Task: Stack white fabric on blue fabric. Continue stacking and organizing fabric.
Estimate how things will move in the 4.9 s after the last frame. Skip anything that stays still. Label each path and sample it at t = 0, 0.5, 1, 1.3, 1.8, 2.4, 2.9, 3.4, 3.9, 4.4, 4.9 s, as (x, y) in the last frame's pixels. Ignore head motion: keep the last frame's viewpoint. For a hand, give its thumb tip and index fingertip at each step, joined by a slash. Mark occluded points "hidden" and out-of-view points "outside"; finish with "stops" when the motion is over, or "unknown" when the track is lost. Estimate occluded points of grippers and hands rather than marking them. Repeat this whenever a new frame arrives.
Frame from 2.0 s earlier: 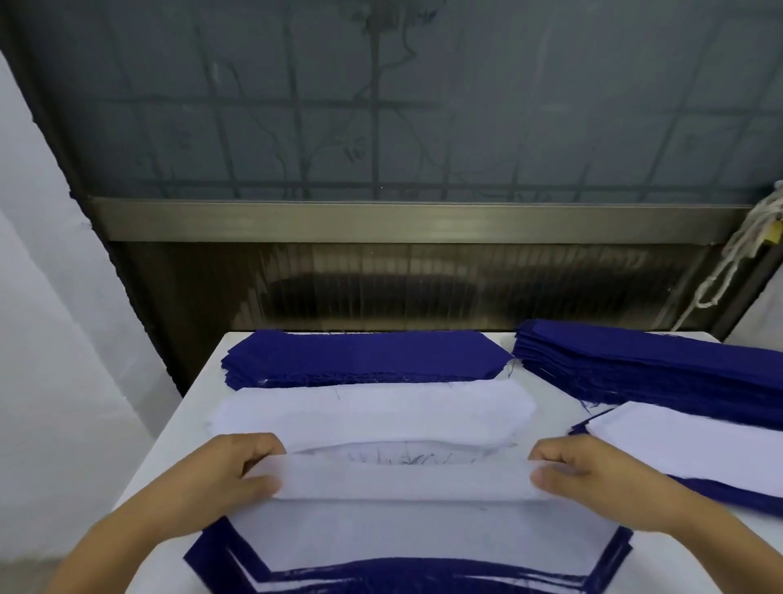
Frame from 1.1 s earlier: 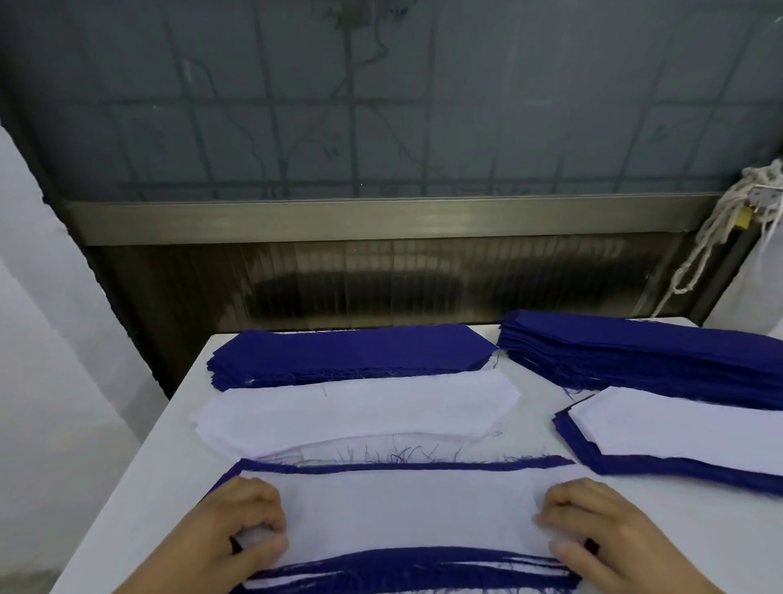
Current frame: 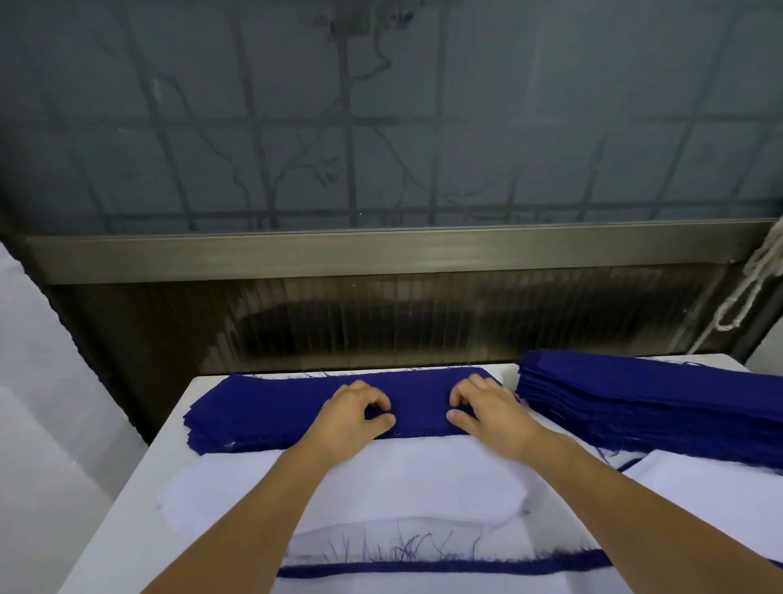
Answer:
blue fabric piece: (343, 402) (343, 402) (343, 402) (344, 401) (344, 402) (349, 400) (360, 402) (421, 585) outside outside outside
left hand: (392, 417)/(393, 406) (406, 422)/(400, 410) (397, 405)/(399, 408) (393, 398)/(395, 408) (400, 405)/(397, 411) (384, 408)/(388, 408) (266, 401)/(278, 400) (266, 540)/(286, 540) outside outside (351, 513)/(354, 509)
right hand: (448, 414)/(449, 407) (448, 404)/(450, 409) (448, 394)/(447, 406) (434, 403)/(446, 408) (444, 409)/(445, 405) (449, 394)/(447, 404) (451, 400)/(446, 403) (565, 530)/(554, 540) outside outside (499, 510)/(499, 515)

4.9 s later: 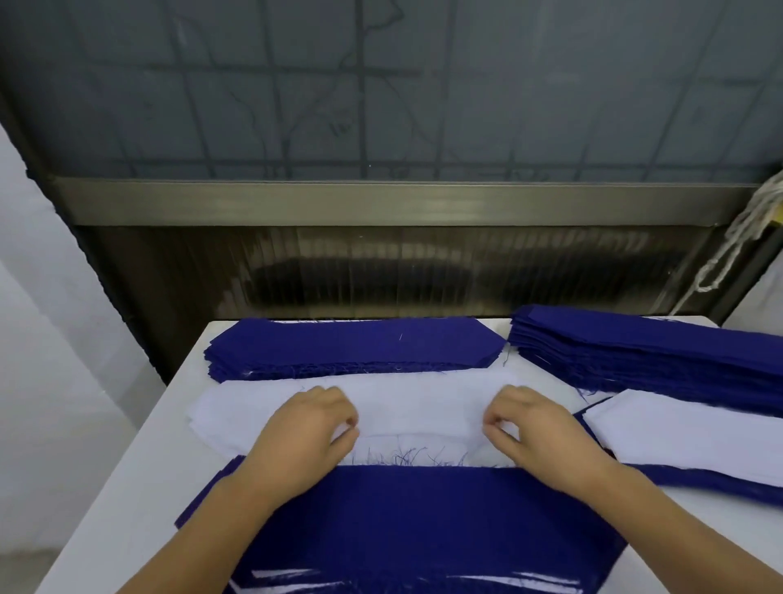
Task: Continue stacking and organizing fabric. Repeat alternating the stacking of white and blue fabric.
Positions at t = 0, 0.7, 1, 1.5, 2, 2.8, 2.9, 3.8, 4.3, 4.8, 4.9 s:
blue fabric piece: (357, 342) (357, 342) (348, 340) (353, 342) (369, 343) (417, 482) (420, 453) (414, 517) (419, 512) stops
left hand: (358, 425)/(360, 424) (404, 352)/(395, 346) (401, 346)/(398, 347) (383, 349)/(389, 346) (296, 344)/(302, 344) (289, 442)/(301, 442) (288, 418)/(299, 416) (310, 539)/(301, 532) (341, 453)/(338, 458) (417, 420)/(406, 408) (416, 416)/(406, 408)
right hand: (486, 426)/(486, 431) (443, 347)/(448, 350) (445, 338)/(453, 354) (446, 335)/(445, 345) (456, 341)/(447, 337) (547, 438)/(544, 462) (551, 421)/(542, 437) (538, 542)/(538, 540) (508, 432)/(508, 437) (460, 397)/(463, 407) (459, 389)/(468, 405)

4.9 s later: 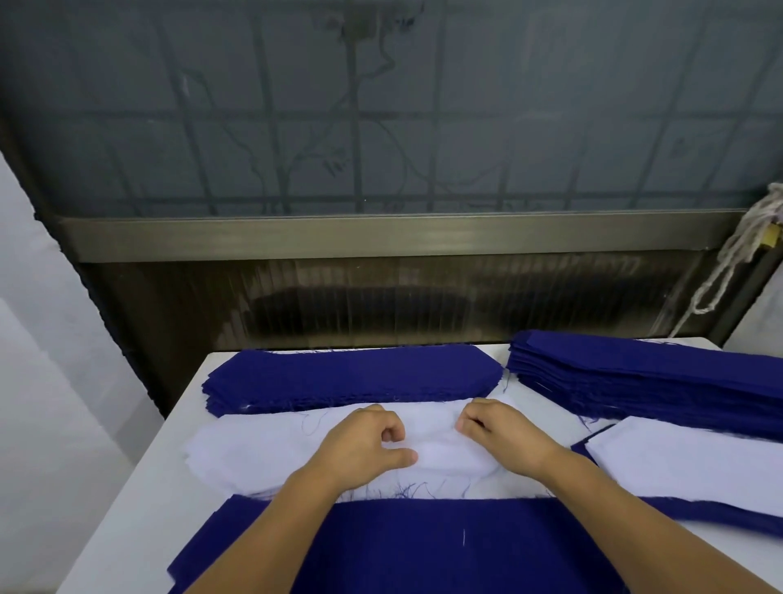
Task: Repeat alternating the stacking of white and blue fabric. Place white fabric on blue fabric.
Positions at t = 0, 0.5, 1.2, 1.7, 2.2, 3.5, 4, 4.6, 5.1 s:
white fabric piece: (355, 441) (360, 442) (383, 437) (382, 450) (413, 470) (419, 554) stops
white fabric piece: hidden hidden hidden (359, 449) (359, 449) (359, 449) (360, 441) (377, 441) (375, 466)
left hand: (414, 449)/(404, 440) (404, 438)/(400, 436) (366, 437)/(373, 431) (272, 449)/(291, 442) (285, 474)/(288, 475) (392, 445)/(396, 443) (402, 431)/(395, 439) (320, 432)/(325, 433) (250, 464)/(260, 463)
right hand: (458, 420)/(467, 436) (446, 435)/(458, 433) (468, 424)/(456, 417) (492, 436)/(491, 447) (561, 461)/(552, 470) (458, 438)/(460, 433) (452, 411)/(462, 429) (460, 430)/(459, 434) (494, 457)/(500, 460)

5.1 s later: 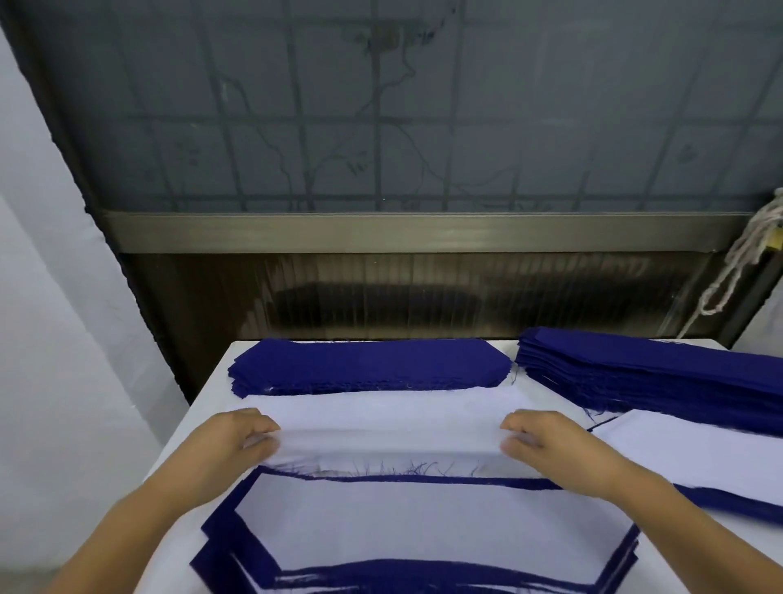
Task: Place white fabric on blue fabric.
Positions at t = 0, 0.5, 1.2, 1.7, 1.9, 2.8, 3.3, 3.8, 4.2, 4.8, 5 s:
white fabric piece: (391, 438) (431, 443) (428, 524) (430, 522) (430, 522) (430, 522) (430, 522) (430, 522) (430, 522) hidden hidden
blue fabric piece: (371, 364) (371, 364) (371, 364) (371, 364) (371, 364) (364, 369) (384, 367) (409, 437) (429, 451) (427, 529) (428, 529)
left hand: (275, 438)/(284, 438) (291, 448)/(303, 443) (331, 537)/(316, 534) (322, 497)/(306, 499) (378, 410)/(382, 406) (405, 359)/(406, 361) (332, 360)/(336, 361) (300, 439)/(309, 434) (306, 428)/(319, 425) (315, 566)/(314, 554) (346, 534)/(332, 534)
right hand: (501, 440)/(507, 444) (587, 450)/(569, 457) (549, 567)/(535, 537) (558, 481)/(547, 471) (483, 387)/(475, 382) (445, 358)/(454, 363) (455, 359)/(451, 359) (519, 445)/(520, 449) (561, 440)/(557, 445) (566, 556)/(565, 563) (540, 538)/(547, 538)

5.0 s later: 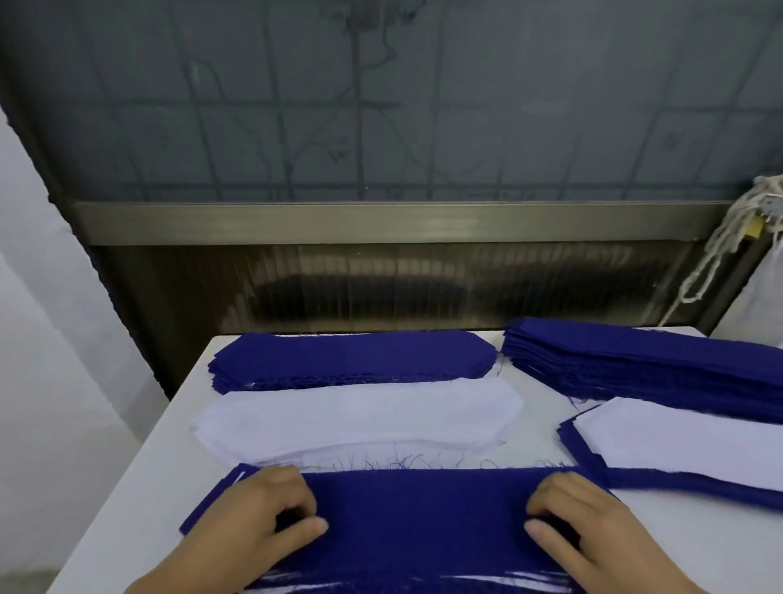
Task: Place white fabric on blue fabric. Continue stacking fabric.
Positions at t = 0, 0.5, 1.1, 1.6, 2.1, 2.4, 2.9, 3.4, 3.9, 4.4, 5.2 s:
blue fabric piece: (355, 355) (355, 355) (355, 355) (350, 355) (355, 356) (364, 358) (374, 372) (418, 448) (413, 521) (415, 508) (415, 508)
left hand: (328, 531)/(314, 531) (333, 425)/(335, 425) (376, 371)/(373, 362) (374, 360)/(377, 363) (373, 356)/(366, 360) (311, 355)/(313, 355) (292, 385)/(300, 380) (295, 424)/(308, 422) (260, 576)/(286, 552) (318, 533)/(300, 528) (412, 410)/(403, 406)
right hand: (523, 528)/(530, 528) (499, 416)/(500, 421) (433, 359)/(435, 360) (446, 362)/(435, 347) (431, 353)/(432, 354) (438, 357)/(434, 358) (469, 393)/(463, 393) (544, 424)/(536, 426) (555, 559)/(547, 547) (532, 527)/(539, 522) (454, 409)/(462, 412)

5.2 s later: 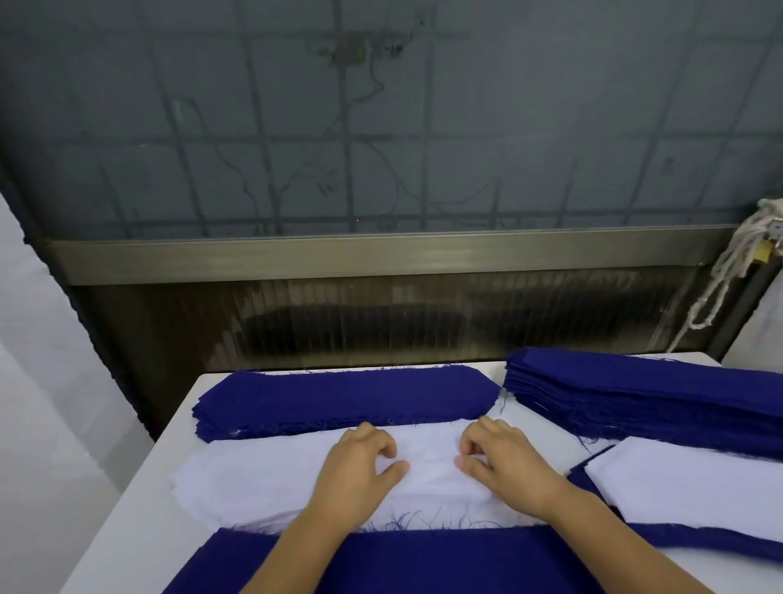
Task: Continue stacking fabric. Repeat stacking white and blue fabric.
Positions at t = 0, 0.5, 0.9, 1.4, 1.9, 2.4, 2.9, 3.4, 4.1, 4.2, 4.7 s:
white fabric piece: (343, 468) (344, 468) (343, 468) (348, 467) (368, 461) (376, 456) (411, 483) outside (417, 591) stops
left hand: (410, 460)/(400, 454) (413, 460)/(405, 462) (404, 444)/(391, 467) (402, 443)/(396, 454) (302, 455)/(307, 453) (275, 456)/(282, 456) (281, 483)/(284, 483) outside (390, 468)/(388, 466) (397, 470)/(388, 467) (386, 450)/(389, 459)
right hand: (456, 457)/(464, 460) (458, 440)/(474, 458) (460, 440)/(477, 457) (437, 453)/(452, 449) (468, 451)/(467, 454) (476, 440)/(468, 440) (549, 475)/(548, 481) outside (457, 456)/(459, 463) (458, 452)/(458, 462) (455, 433)/(462, 450)

